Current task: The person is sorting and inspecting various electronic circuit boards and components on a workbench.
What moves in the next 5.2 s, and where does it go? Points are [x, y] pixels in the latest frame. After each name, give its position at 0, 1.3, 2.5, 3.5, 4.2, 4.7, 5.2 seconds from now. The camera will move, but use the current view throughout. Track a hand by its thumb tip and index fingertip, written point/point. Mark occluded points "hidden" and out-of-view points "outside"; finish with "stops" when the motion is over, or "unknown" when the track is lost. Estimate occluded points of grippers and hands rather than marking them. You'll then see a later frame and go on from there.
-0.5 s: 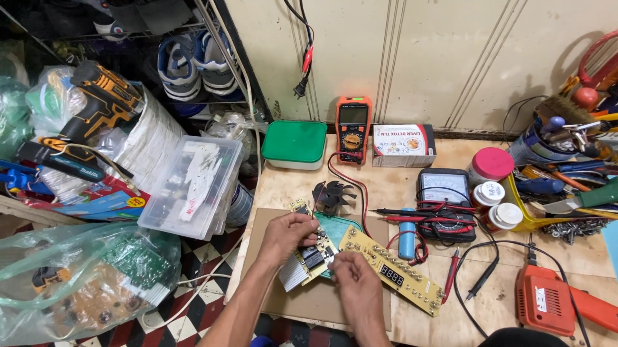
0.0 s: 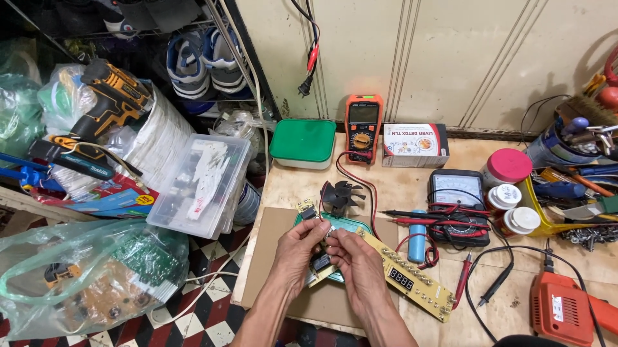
long yellow display circuit board: [404, 277] [404, 277] [404, 277] [404, 277] [404, 277] [382, 256] [370, 244]
left hand: [329, 225]/[326, 223] [319, 232]/[317, 232] [319, 234]/[315, 236] [320, 236]/[318, 237] [278, 258]/[264, 258] [295, 269]/[297, 275] [302, 273]/[303, 275]
right hand: [339, 233]/[332, 231] [346, 259]/[340, 257] [338, 265]/[335, 260] [336, 269]/[333, 263] [449, 277]/[445, 247] [397, 292]/[400, 243] [385, 283]/[382, 231]

